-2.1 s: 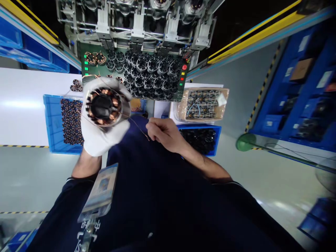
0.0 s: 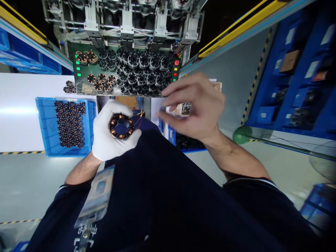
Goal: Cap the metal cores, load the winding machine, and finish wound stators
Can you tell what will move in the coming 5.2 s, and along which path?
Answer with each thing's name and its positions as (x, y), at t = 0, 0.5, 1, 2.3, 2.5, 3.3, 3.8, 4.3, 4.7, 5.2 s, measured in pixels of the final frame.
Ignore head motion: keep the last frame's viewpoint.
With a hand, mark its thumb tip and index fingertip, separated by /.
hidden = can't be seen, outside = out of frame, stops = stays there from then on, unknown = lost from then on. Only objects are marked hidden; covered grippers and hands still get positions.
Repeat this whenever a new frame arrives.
copper-wound stator: (121, 127) (133, 128) (131, 126) (122, 121) (118, 121) (87, 83) (90, 85) (81, 80) stops
copper-wound stator: (81, 57) (81, 57) (81, 57) (81, 57) (81, 57) (81, 57) (85, 62) (80, 108) (117, 109) (144, 114)
left hand: (139, 127)/(131, 119) (135, 124)/(133, 117) (129, 117)/(138, 135) (129, 126)/(131, 117) (125, 124)/(125, 120) (93, 88)/(86, 79) (92, 89)/(89, 83) (96, 122)/(88, 94) (138, 120)/(130, 110) (155, 113)/(143, 96)
right hand: (148, 112)/(154, 111) (146, 121)/(125, 108) (142, 130)/(152, 136) (139, 137)/(143, 126) (125, 129)/(140, 129) (89, 102)/(91, 100) (86, 66)/(91, 68) (90, 113)/(92, 110) (139, 106)/(128, 105) (178, 122)/(173, 121)

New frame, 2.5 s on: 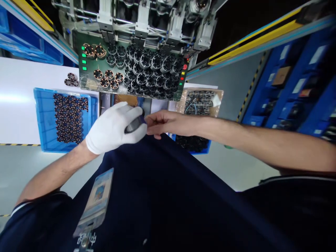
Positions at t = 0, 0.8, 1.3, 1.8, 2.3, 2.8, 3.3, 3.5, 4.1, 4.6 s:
copper-wound stator: (134, 124) (92, 77) (95, 80) (88, 73) stops
copper-wound stator: (89, 51) (89, 51) (93, 55) (91, 105) (141, 114) (169, 122) (163, 123) (168, 142) (168, 139) (145, 128)
left hand: (138, 127)/(138, 122) (98, 82)/(91, 73) (98, 84)/(94, 77) (104, 121)/(97, 90) (156, 125)/(146, 114) (174, 120)/(167, 103) (169, 121)/(158, 109) (180, 151)/(160, 119) (165, 141)/(157, 120) (160, 129)/(152, 117)
right hand: (143, 134)/(155, 133) (96, 98)/(97, 96) (94, 58)/(99, 62) (98, 111)/(101, 108) (158, 112)/(149, 110) (201, 133)/(194, 131) (189, 159)/(181, 160) (182, 151)/(173, 139) (176, 147)/(170, 146) (152, 142)/(160, 148)

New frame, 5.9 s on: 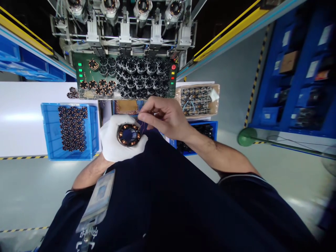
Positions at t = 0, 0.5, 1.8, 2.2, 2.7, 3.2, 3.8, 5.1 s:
copper-wound stator: (129, 135) (125, 127) (141, 135) (142, 132) (131, 132) (105, 115) (92, 106) (91, 91)
left hand: (142, 133)/(132, 120) (133, 126)/(130, 119) (149, 141)/(148, 136) (147, 136)/(143, 134) (134, 135)/(139, 133) unknown

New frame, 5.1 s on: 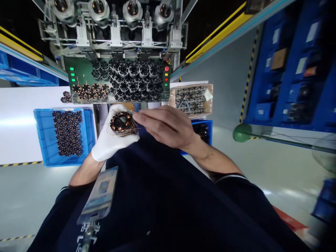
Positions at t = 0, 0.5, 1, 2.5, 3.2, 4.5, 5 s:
copper-wound stator: hidden (131, 120) (92, 114) (128, 139) (115, 126) (127, 145) (126, 162)
right hand: (145, 124)/(128, 120) (153, 120)/(140, 118) (158, 137)/(134, 133) (141, 144)/(150, 151) (145, 160)/(153, 165) (143, 130)/(135, 129) (138, 151)/(144, 152)

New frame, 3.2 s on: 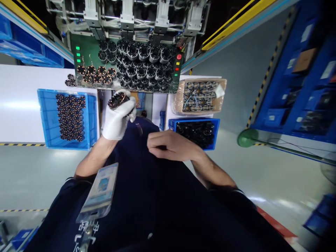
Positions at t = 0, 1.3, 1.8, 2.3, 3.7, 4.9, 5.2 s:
copper-wound stator: (119, 102) (129, 124) (128, 134) (136, 113) (171, 121) (147, 117) (144, 117)
blue-handled wire cutters: (191, 99) (191, 99) (191, 99) (191, 99) (191, 99) (197, 99) (182, 125)
left hand: (138, 102)/(130, 99) (137, 126)/(134, 115) (141, 134)/(137, 120) (137, 131)/(127, 119) (178, 131)/(171, 127) (156, 123)/(151, 110) (156, 119)/(148, 108)
right hand: (146, 145)/(155, 151) (148, 112)/(140, 111) (142, 128)/(148, 132) (146, 116)/(156, 123) (179, 127)/(181, 129) (202, 99)/(197, 99) (173, 130)/(170, 118)

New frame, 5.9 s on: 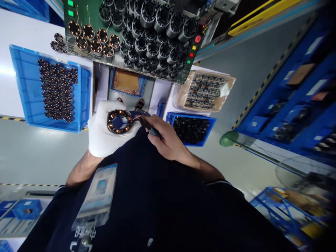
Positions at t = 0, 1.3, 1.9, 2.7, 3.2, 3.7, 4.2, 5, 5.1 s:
copper-wound stator: (120, 122) (119, 106) (126, 118) (128, 110) (129, 108) (132, 103) (130, 104) (130, 102) (125, 96)
blue-handled wire cutters: (149, 127) (132, 90) (148, 122) (147, 114) (146, 111) (147, 108) (143, 105) (139, 99) (134, 86)
left hand: (135, 121)/(122, 109) (126, 115)/(115, 101) (140, 132)/(135, 117) (140, 119)/(130, 111) (140, 116)/(132, 111) (142, 112)/(131, 104) (137, 110)/(130, 104) (134, 93)/(137, 101) (122, 85)/(130, 90)
right hand: (146, 134)/(135, 118) (126, 108)/(126, 98) (149, 124)/(130, 115) (150, 116)/(132, 109) (149, 114)/(134, 109) (146, 111)/(132, 100) (144, 106)/(132, 98) (130, 109)/(130, 97) (124, 99)/(129, 95)

